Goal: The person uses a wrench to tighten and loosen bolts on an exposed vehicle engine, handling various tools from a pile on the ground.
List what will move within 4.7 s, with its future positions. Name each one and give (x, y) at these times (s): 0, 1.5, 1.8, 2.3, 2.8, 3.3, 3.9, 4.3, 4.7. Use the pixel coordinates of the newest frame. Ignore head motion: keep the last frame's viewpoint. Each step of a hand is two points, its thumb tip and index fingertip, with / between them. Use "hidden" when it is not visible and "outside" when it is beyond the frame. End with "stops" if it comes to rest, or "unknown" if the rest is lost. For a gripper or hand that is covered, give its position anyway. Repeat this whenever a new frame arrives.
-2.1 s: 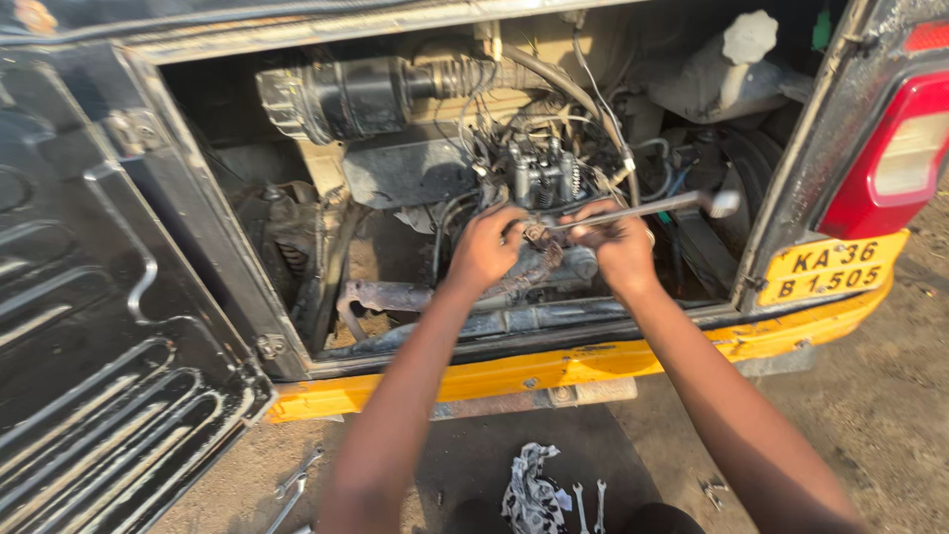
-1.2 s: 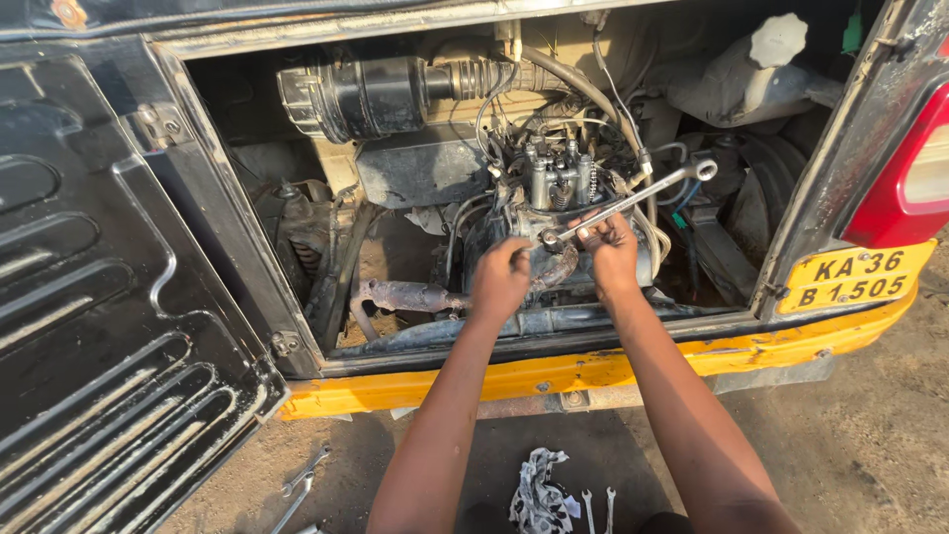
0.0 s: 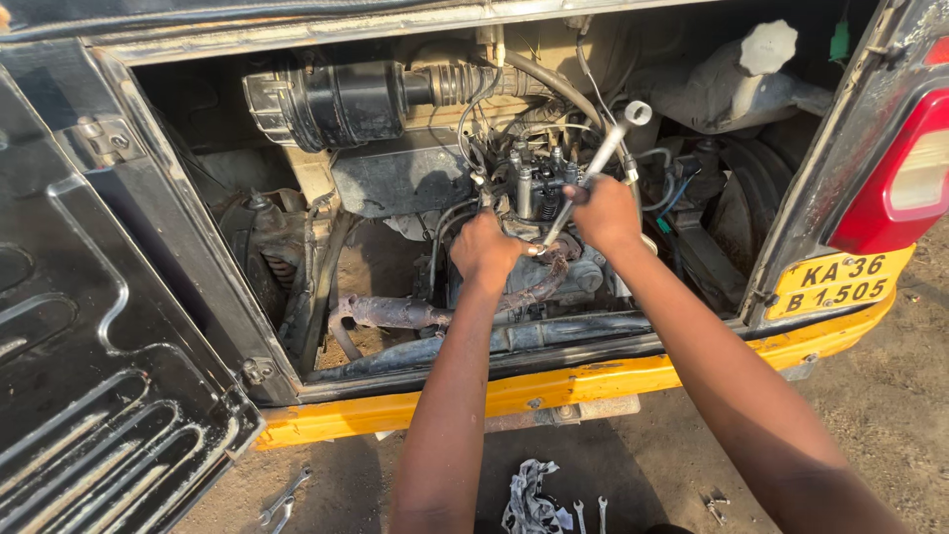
long silver double-ended ring wrench: (590, 178) (471, 274) (465, 267) (545, 193) (615, 188) (610, 194) (612, 202) (587, 177) (475, 216)
left hand: (531, 247)/(497, 229) (412, 293)/(416, 287) (403, 287)/(409, 277) (571, 152)/(561, 145) (633, 165)/(632, 157) (533, 258)/(522, 246) (535, 251)/(494, 231) (531, 247)/(483, 231) (473, 247)/(469, 239)
right hand: (567, 188)/(583, 201) (501, 263)/(491, 251) (630, 270)/(615, 273) (526, 252)/(529, 242) (562, 232)/(565, 245) (564, 237)/(558, 232) (585, 212)/(581, 226) (558, 197)/(567, 206) (507, 238)/(508, 235)

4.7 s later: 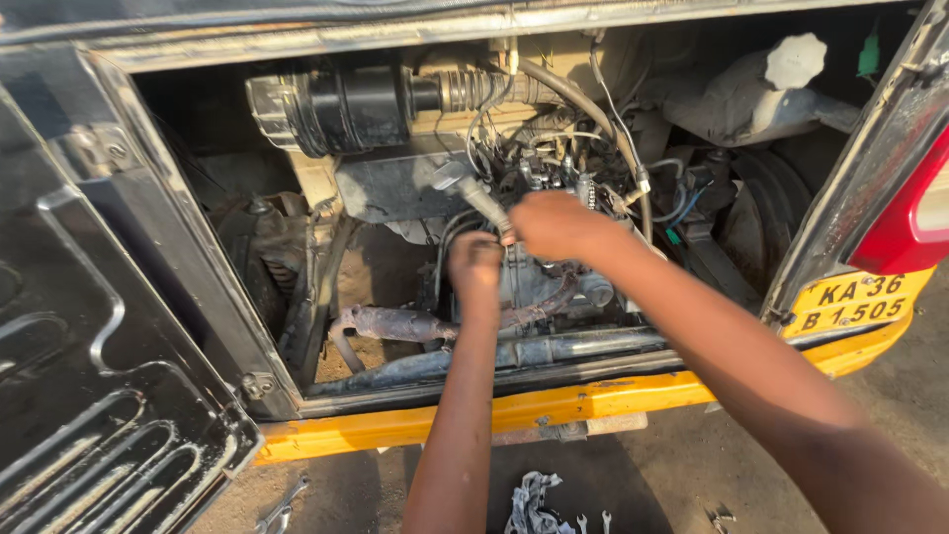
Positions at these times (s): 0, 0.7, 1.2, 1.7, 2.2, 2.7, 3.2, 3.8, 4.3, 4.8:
long silver double-ended ring wrench: (497, 217) (505, 282) (590, 255) (601, 168) (629, 179) (625, 189) (615, 180) (614, 187) (656, 215) (658, 253)
left hand: (493, 249)/(489, 241) (472, 296)/(469, 292) (538, 255)/(526, 244) (546, 167)/(547, 150) (563, 258)/(543, 243) (558, 255)/(531, 239) (561, 252)/(560, 242) (570, 258)/(575, 237) (570, 246)/(559, 239) (562, 247)/(559, 244)
right hand: (531, 241)/(532, 237) (516, 319)/(503, 294) (645, 307)/(646, 259) (581, 240)/(584, 251) (571, 241)/(574, 245) (613, 174)/(624, 195) (612, 162)/(616, 176) (618, 159)/(612, 183) (683, 193)/(666, 205) (677, 244)/(666, 244)

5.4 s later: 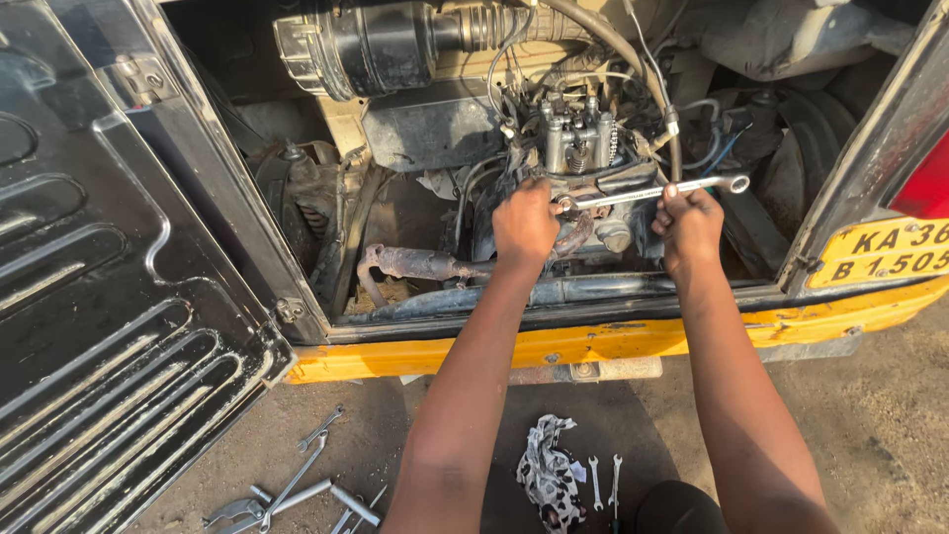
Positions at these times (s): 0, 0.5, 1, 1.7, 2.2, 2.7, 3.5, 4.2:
long silver double-ended ring wrench: (649, 193) (610, 134) (493, 191) (502, 224) (578, 221) (682, 184) (633, 239) (659, 207)
left hand: (551, 206)/(545, 198) (555, 208)/(529, 206) (453, 242)/(457, 244) (448, 240)/(453, 231) (536, 204)/(551, 189) (554, 185)/(558, 174) (558, 197)/(565, 195) (564, 205)/(566, 194)
right hand: (667, 187)/(667, 193) (607, 120)/(627, 128) (485, 202)/(478, 197) (489, 234)/(490, 226) (598, 259)/(614, 248) (618, 188)/(612, 194) (693, 241)/(662, 246) (711, 205)/(705, 201)

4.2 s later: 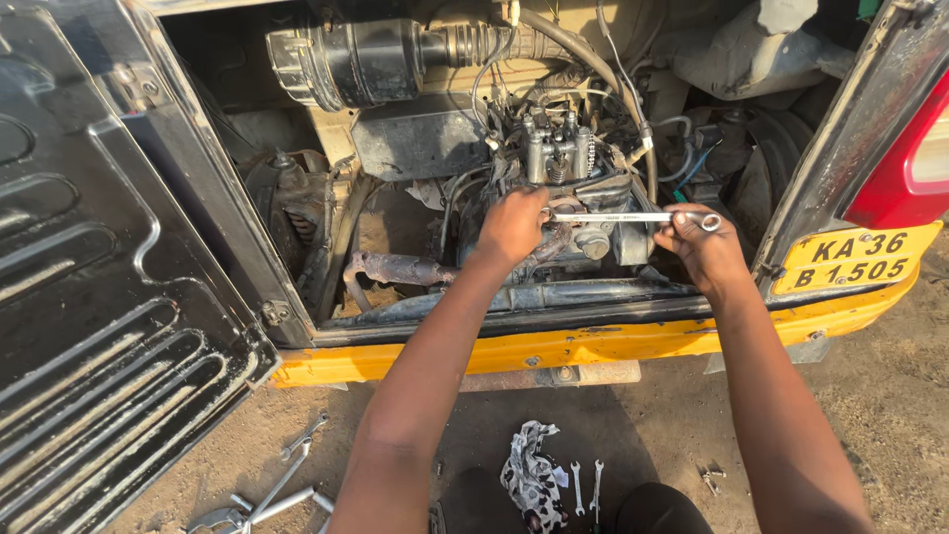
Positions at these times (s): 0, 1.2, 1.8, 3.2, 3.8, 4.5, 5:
long silver double-ended ring wrench: (629, 218) (594, 144) (477, 236) (484, 222) (483, 227) (461, 196) (516, 138)
left hand: (540, 216)/(541, 205) (525, 202)/(530, 200) (362, 214)/(361, 206) (420, 230)/(417, 247) (418, 231)/(419, 246) (430, 200)/(418, 190) (540, 152)/(544, 158)
right hand: (677, 217)/(671, 213) (623, 98)/(624, 99) (432, 255)/(434, 253) (436, 260)/(447, 262) (441, 274)/(451, 271) (509, 206)/(507, 197) (531, 190)/(530, 183)

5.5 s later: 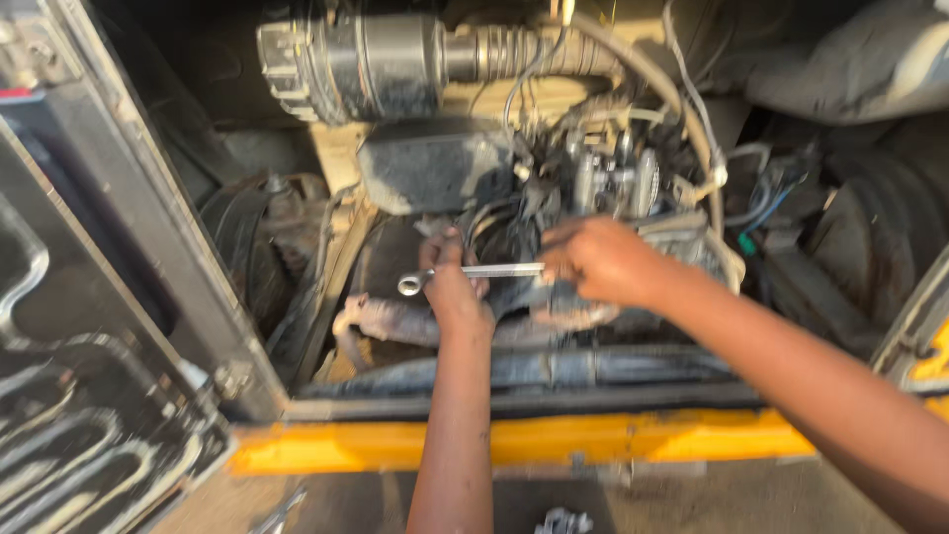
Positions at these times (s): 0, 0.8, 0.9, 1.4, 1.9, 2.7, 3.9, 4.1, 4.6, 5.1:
long silver double-ended ring wrench: (492, 271) (497, 278) (512, 264) (805, 233) (722, 259) (723, 227) (505, 265) (499, 262) (457, 240) (751, 206)
left hand: (451, 228)/(454, 232) (441, 291)/(432, 280) (453, 266)/(451, 242) (699, 121)/(714, 62) (597, 239)/(594, 231) (592, 237)/(609, 221) (327, 252)/(318, 225) (457, 292)/(447, 269) (395, 265)/(382, 246) (565, 265)/(551, 244)
right hand: (567, 275)/(543, 267) (539, 289)/(538, 269) (578, 273)/(572, 254) (688, 229)/(684, 226) (681, 248)/(667, 247) (738, 221)/(735, 221) (485, 282)/(482, 280) (463, 272)/(467, 265) (467, 263)/(433, 250) (738, 197)/(741, 198)

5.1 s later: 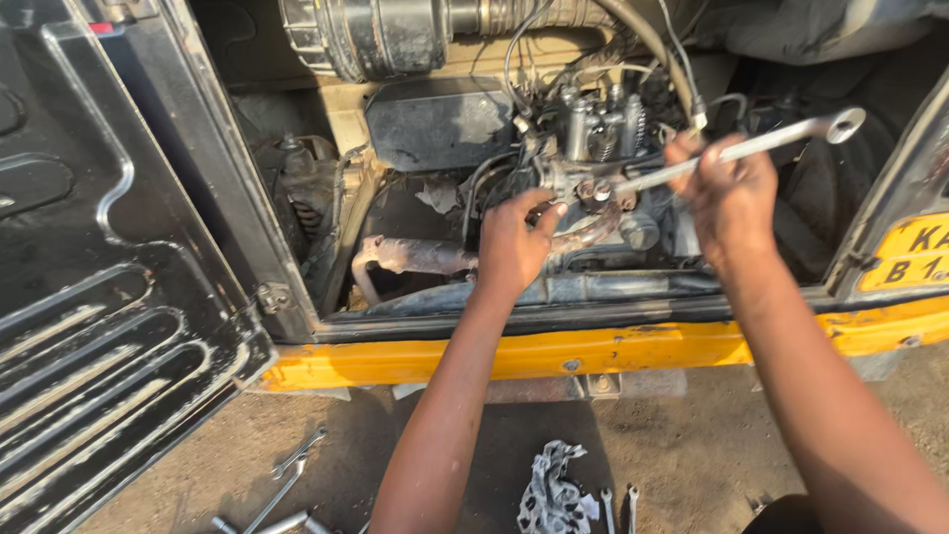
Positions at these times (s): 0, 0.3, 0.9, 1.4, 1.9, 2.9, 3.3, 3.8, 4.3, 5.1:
long silver double-ended ring wrench: (719, 156) (698, 190) (700, 139) (510, 200) (532, 212) (551, 196) (671, 122) (719, 182) (704, 142) (561, 123)
left hand: (562, 209)/(551, 193) (590, 204)/(595, 187) (585, 197)/(568, 168) (402, 229)/(403, 242) (494, 231)/(475, 228) (505, 198)/(499, 188) (677, 85)/(675, 64) (596, 198)/(591, 190) (595, 197)/(555, 185) (464, 119)/(430, 87)
right hand: (708, 148)/(711, 149) (692, 182)/(697, 184) (675, 147)/(682, 143) (510, 208)/(504, 201) (515, 237)/(508, 214) (655, 214)/(655, 151) (621, 200)/(634, 189) (640, 199)/(640, 192) (657, 157)/(653, 159) (567, 149)/(578, 143)

